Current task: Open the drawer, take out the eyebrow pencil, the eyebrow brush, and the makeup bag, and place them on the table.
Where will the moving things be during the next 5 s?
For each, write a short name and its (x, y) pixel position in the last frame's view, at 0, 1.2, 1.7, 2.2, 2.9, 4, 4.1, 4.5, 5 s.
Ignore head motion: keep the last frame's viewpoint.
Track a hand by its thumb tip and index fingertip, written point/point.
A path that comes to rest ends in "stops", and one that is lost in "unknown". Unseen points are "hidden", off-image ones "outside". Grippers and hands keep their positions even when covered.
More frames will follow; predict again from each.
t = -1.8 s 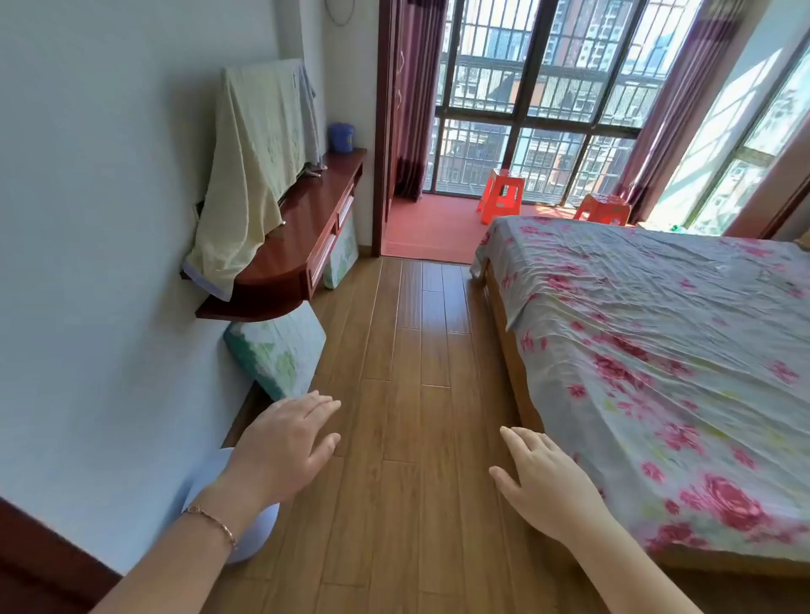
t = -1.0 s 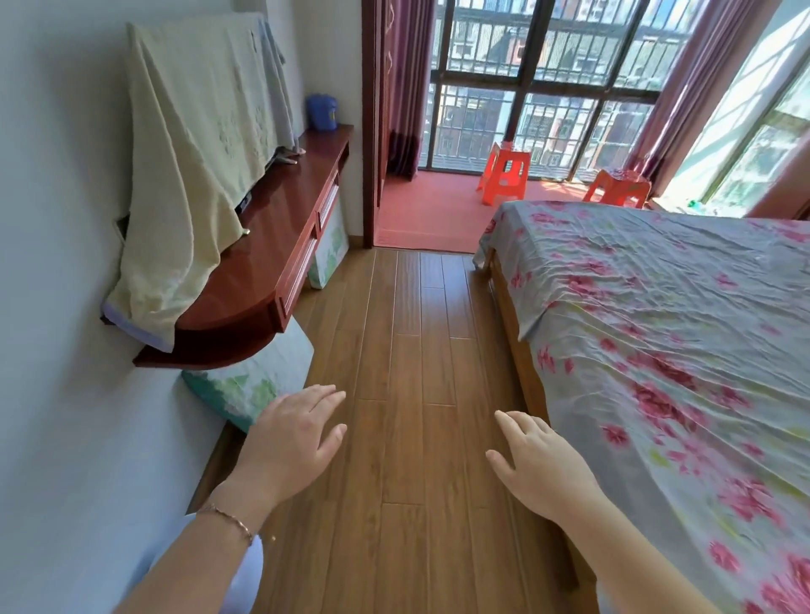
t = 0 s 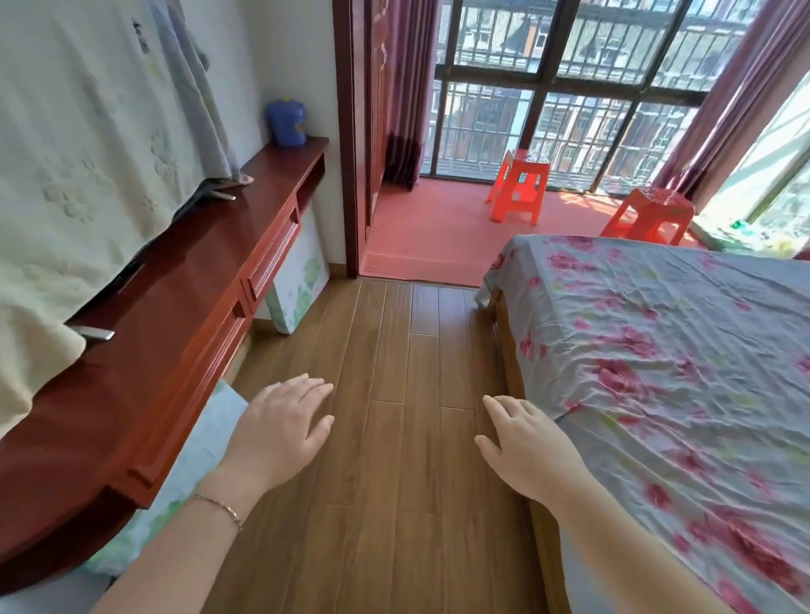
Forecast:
wooden drawer with red front: (194, 395) (194, 395) (194, 395) (209, 387) (258, 386) (299, 375) stops
thin silver eyebrow brush: hidden hidden hidden hidden (222, 310) (222, 310) (222, 310) (222, 310) (221, 364)
left hand: (329, 415)/(329, 391) (192, 345)/(172, 336) (182, 384)/(192, 385) (190, 442)/(195, 436) (250, 438)/(245, 434) unknown
right hand: (472, 424)/(480, 384) (265, 288)/(247, 283) (237, 320)/(236, 329) (243, 344)/(232, 343) (287, 344)/(286, 335) unknown

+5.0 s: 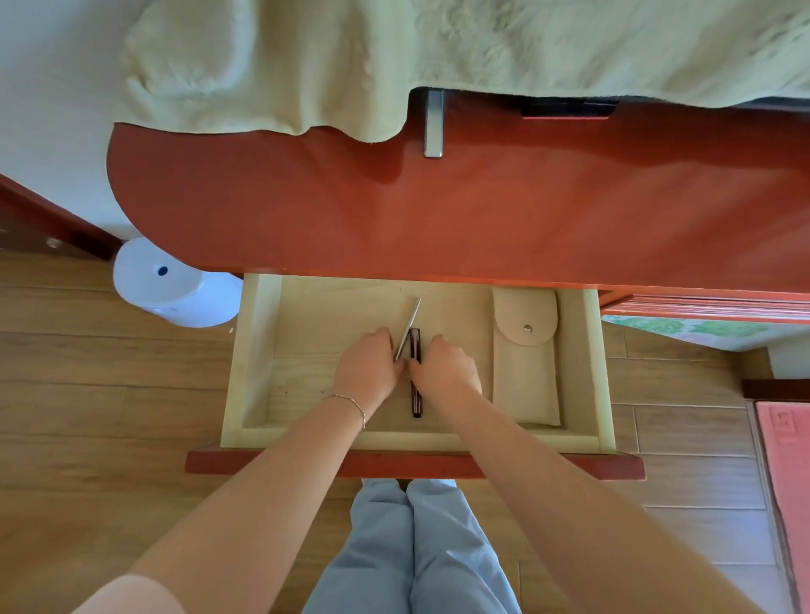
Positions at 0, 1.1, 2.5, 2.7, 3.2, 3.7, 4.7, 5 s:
thin silver eyebrow brush: (405, 337) (468, 189) (454, 186) stops
dark brown eyebrow pencil: (416, 372) (505, 217) (484, 191) stops
cream makeup pouch: (525, 357) (525, 357) (525, 357) (525, 357) (523, 361) (530, 365) (617, 237) (588, 203)
left hand: (402, 355)/(386, 348) (463, 215)/(451, 214) (496, 291)/(488, 300) (497, 338)/(491, 344) (500, 351)/(519, 353) (488, 354)/(510, 349) (572, 216)/(587, 224) (543, 193)/(563, 200)
right hand: (415, 358)/(431, 359) (500, 196)/(508, 208) (558, 298)/(555, 295) (541, 344)/(541, 324) (538, 356)/(540, 332) (565, 360)/(549, 352) (657, 228)/(647, 231) (621, 195)/(615, 195)

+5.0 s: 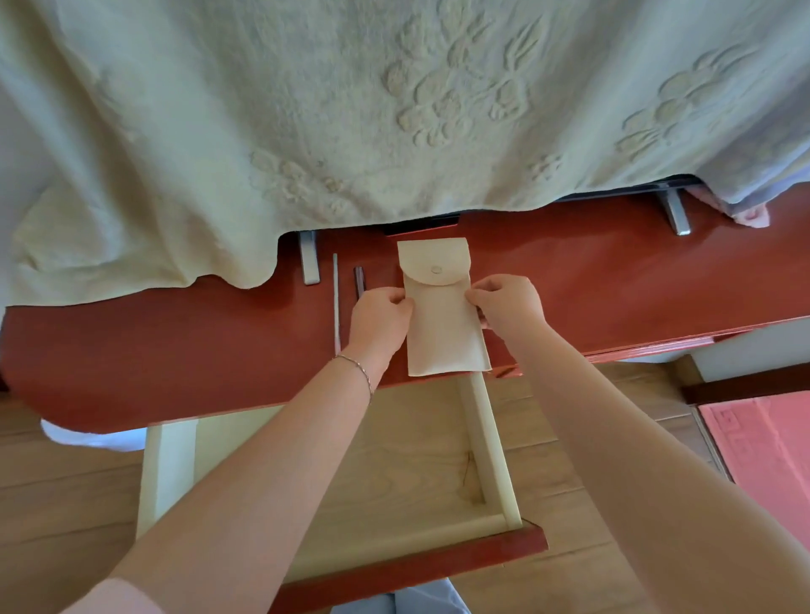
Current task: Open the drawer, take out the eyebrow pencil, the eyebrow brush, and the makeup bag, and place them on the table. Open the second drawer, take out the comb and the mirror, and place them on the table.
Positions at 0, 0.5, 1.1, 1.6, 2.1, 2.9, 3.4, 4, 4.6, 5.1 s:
wooden drawer with red front: (361, 582) (361, 582) (361, 582) (340, 578) (331, 496) (324, 403) (350, 399) stops
cream makeup pouch: (442, 308) (432, 297) stops
left hand: (405, 304)/(422, 308) (398, 301)/(419, 300) (344, 462)/(334, 405) outside/(327, 500) (317, 534)/(305, 426) (293, 399)/(305, 362) (374, 429)/(374, 385) (614, 469)/(593, 433) (644, 383)/(617, 355) (639, 335)/(615, 311)
right hand: (472, 292)/(465, 295) (463, 286)/(456, 290) (376, 498)/(377, 434) (379, 594)/(369, 490) (379, 510)/(364, 420) (370, 386)/(335, 355) (436, 430)/(443, 381) (694, 548)/(730, 493) (756, 454)/(774, 403) (736, 345)/(718, 308)

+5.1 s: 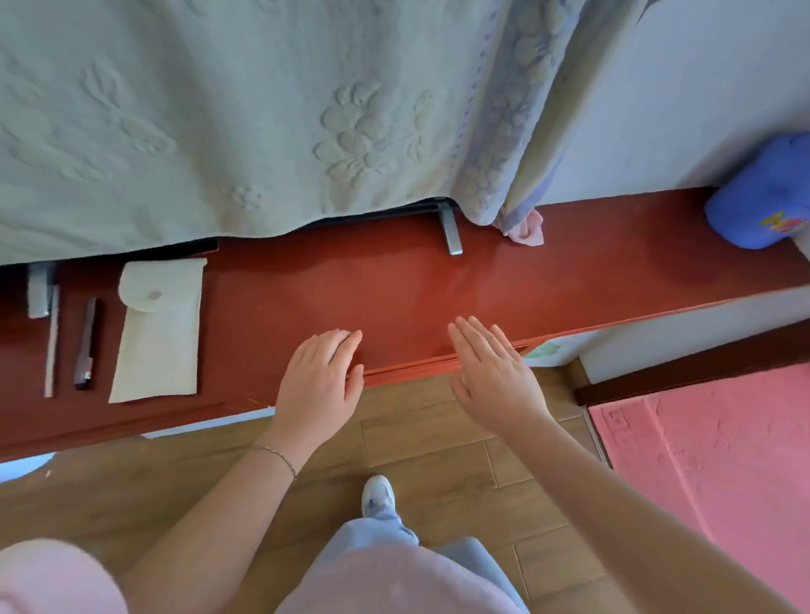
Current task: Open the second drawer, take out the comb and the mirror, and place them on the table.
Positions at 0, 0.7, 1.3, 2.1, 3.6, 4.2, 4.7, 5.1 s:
wooden drawer with red front: (405, 372) (405, 372) (405, 376) (433, 474) (438, 486) stops
yellow hand mirror: hidden hidden hidden (405, 370) (408, 378) (413, 381) (418, 387) (421, 388)
cream comb: hidden hidden hidden (446, 372) (447, 377) (445, 381) (454, 384) (461, 382)
left hand: (356, 362)/(354, 336) (343, 418)/(352, 411) (298, 397)/(326, 396) (321, 495)/(337, 477) (416, 382)/(397, 390) (416, 401)/(395, 390) (416, 416)/(393, 393) (425, 415)/(429, 419)
right hand: (460, 367)/(459, 329) (461, 391)/(444, 390) (475, 360)/(469, 353) (496, 454)/(491, 439) (447, 366)/(465, 370) (446, 378)/(453, 381) (456, 389)/(454, 394) (468, 394)/(457, 395)

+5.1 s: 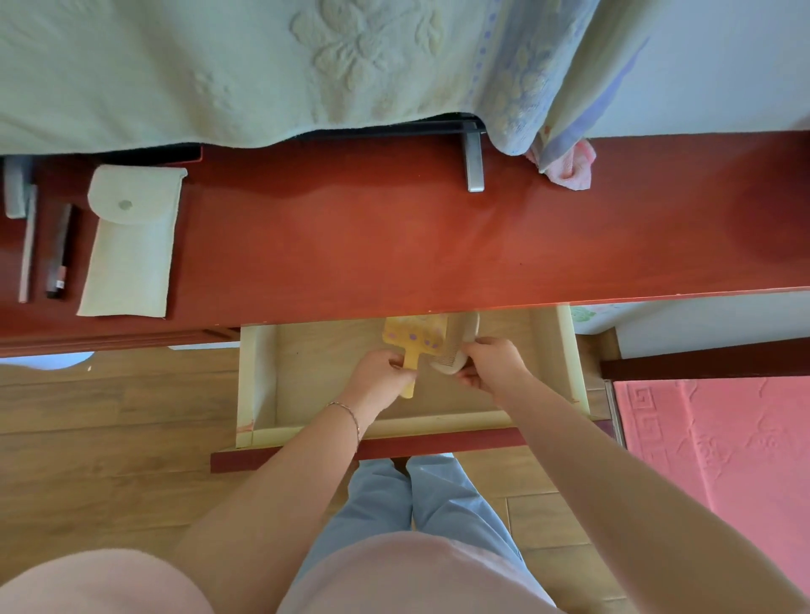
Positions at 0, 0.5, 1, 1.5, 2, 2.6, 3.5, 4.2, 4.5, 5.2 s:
wooden drawer with red front: (418, 446) (418, 446) (418, 446) (418, 446) (418, 446) (418, 446) (414, 443) (408, 351) (407, 335) (409, 324)
yellow hand mirror: (414, 342) (410, 387) (336, 300) (228, 222) (239, 219) (240, 224) stops
cream comb: (459, 342) (486, 391) (401, 309) (303, 240) (304, 230) stops
left hand: (414, 372)/(417, 376) (402, 421)/(404, 413) (326, 349)/(329, 343) (241, 266)/(246, 258) (244, 262)/(238, 250) (246, 271)/(231, 248) (388, 462)/(387, 356) (377, 360)/(376, 291) (373, 336)/(379, 286) (362, 312)/(385, 287)
right hand: (466, 356)/(454, 355) (498, 394)/(492, 403) (416, 312)/(407, 330) (318, 251)/(311, 253) (321, 237)/(322, 248) (318, 234)/(331, 249) (430, 461)/(428, 360) (431, 356)/(435, 292) (432, 333)/(432, 287) (437, 306)/(427, 294)

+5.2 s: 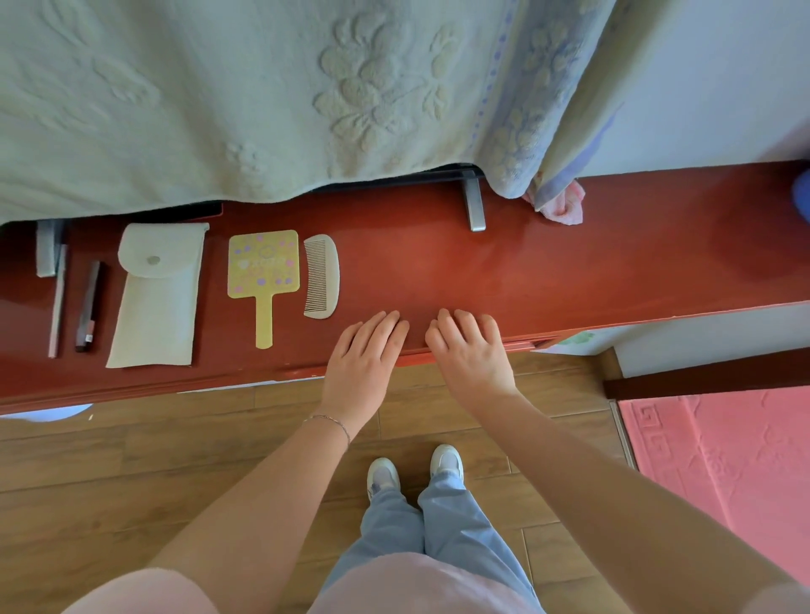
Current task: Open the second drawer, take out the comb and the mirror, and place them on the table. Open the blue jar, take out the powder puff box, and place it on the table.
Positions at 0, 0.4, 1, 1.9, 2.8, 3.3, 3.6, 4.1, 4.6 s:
wooden drawer with red front: (424, 358) (498, 351) hidden hidden hidden hidden hidden hidden hidden
left hand: (378, 349)/(398, 323) (466, 349)/(465, 320) (740, 356)/(729, 330) outside outside outside outside outside outside
right hand: (450, 340)/(440, 328) (525, 370)/(542, 331) outside outside outside outside outside outside outside

